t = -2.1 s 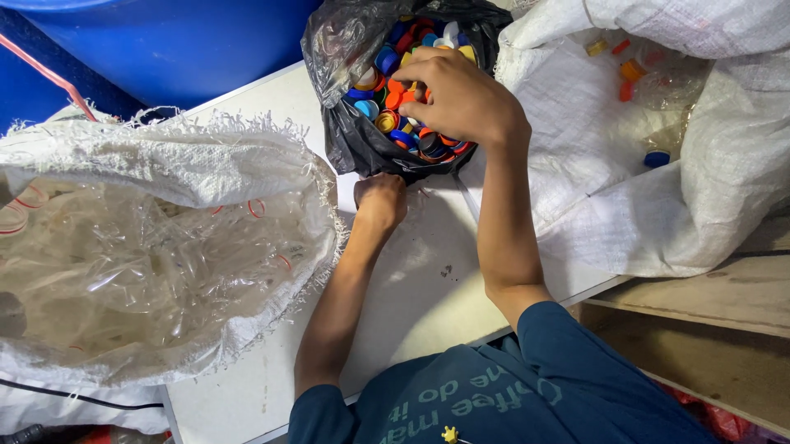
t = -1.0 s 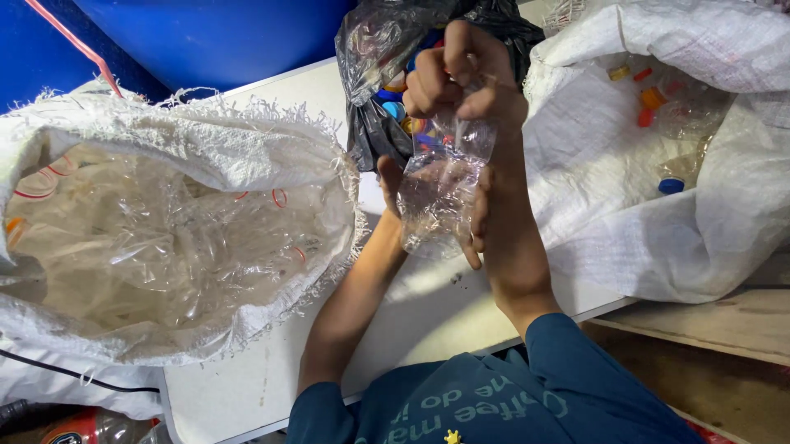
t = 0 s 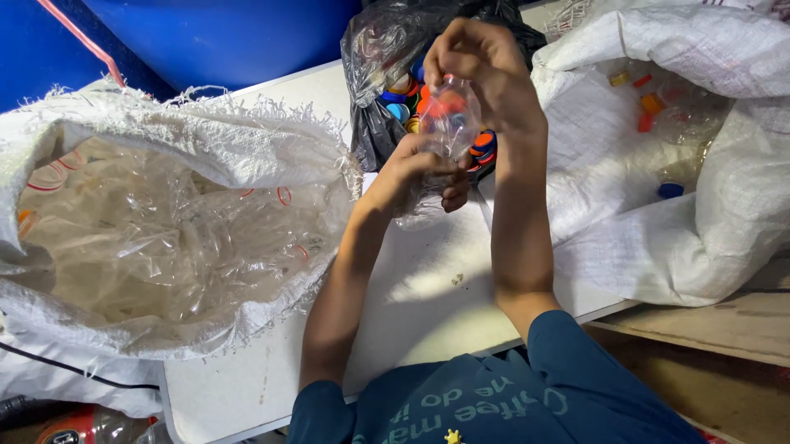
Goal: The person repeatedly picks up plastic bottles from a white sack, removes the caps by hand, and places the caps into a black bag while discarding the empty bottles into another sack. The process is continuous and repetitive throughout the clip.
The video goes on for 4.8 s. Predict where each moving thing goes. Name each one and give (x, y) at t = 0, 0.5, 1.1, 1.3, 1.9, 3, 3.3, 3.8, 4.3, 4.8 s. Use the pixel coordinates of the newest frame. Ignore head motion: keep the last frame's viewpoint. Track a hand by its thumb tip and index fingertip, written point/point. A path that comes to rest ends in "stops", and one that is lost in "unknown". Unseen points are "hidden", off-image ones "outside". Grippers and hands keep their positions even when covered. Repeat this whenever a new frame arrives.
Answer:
clear plastic bottle with red neck ring: (441, 146) (450, 197) (431, 133) (433, 140) (433, 193) (435, 129) (439, 124) (429, 162) (240, 201) (116, 212)
left hand: (448, 163)/(460, 164) (421, 204)/(444, 210) (451, 134)/(433, 130) (451, 141)/(444, 132) (432, 208)/(434, 202) (451, 138)/(435, 124) (456, 138)/(437, 116) (431, 190)/(418, 155) (243, 240)/(171, 197) (187, 258)/outside
right hand: (434, 68)/(440, 71) (519, 147)/(523, 143) (401, 62)/(433, 85) (405, 58)/(439, 82) (496, 95)/(482, 136) (454, 13)/(468, 79) (456, 13)/(466, 81) (463, 62)/(462, 108) (275, 230)/(258, 195) (132, 243)/(86, 226)

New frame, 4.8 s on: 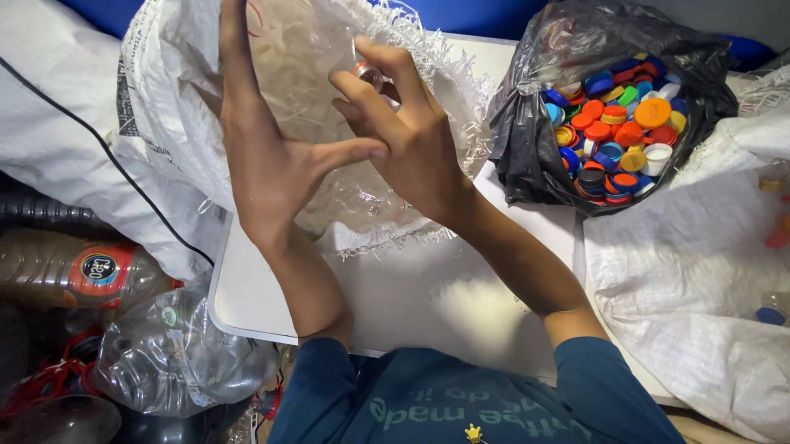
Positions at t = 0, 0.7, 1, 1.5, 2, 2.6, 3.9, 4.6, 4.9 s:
clear plastic bottle with red neck ring: (323, 80) (360, 57) stops
clear plastic bottle with yellow cap: (775, 178) (775, 178) (775, 178) (775, 178) hidden hidden outside (677, 191) (672, 175)
left hand: (382, 150)/(238, 10) (395, 165)/(251, 14) (403, 162)/(307, 19) (443, 131)/(430, 69) (667, 280)/(697, 260) (709, 310)/(752, 292) (765, 284)/outside (627, 227)/(633, 202) (627, 218)/(637, 170)
right hand: (339, 113)/(335, 77) (343, 79)/(361, 40) (372, 107)/(405, 15) (528, 96)/(554, 55) (726, 267)/(755, 262) (769, 196)/outside outside outside outside

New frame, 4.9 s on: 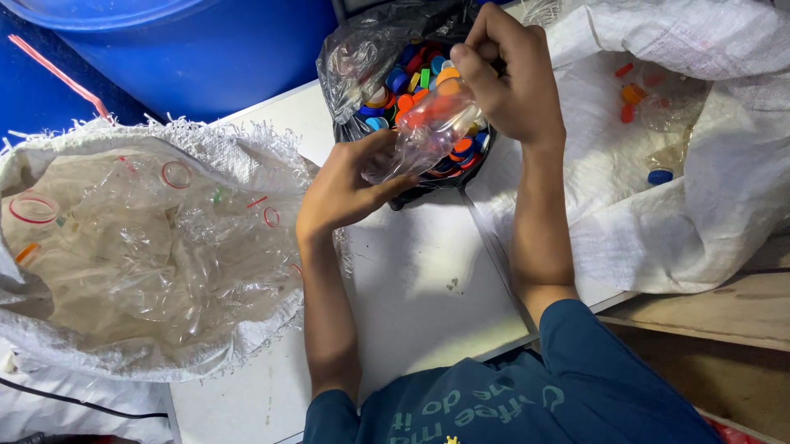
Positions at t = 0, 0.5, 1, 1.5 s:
clear plastic bottle with yellow cap: (426, 130) (416, 92) (412, 138) (409, 177)
left hand: (414, 182)/(401, 141) (383, 132)/(366, 82) (407, 190)/(389, 124) (392, 195)/(410, 152)
right hand: (457, 48)/(481, 64) (464, 22)/(474, 46) (428, 69)/(453, 87) (446, 89)/(467, 95)

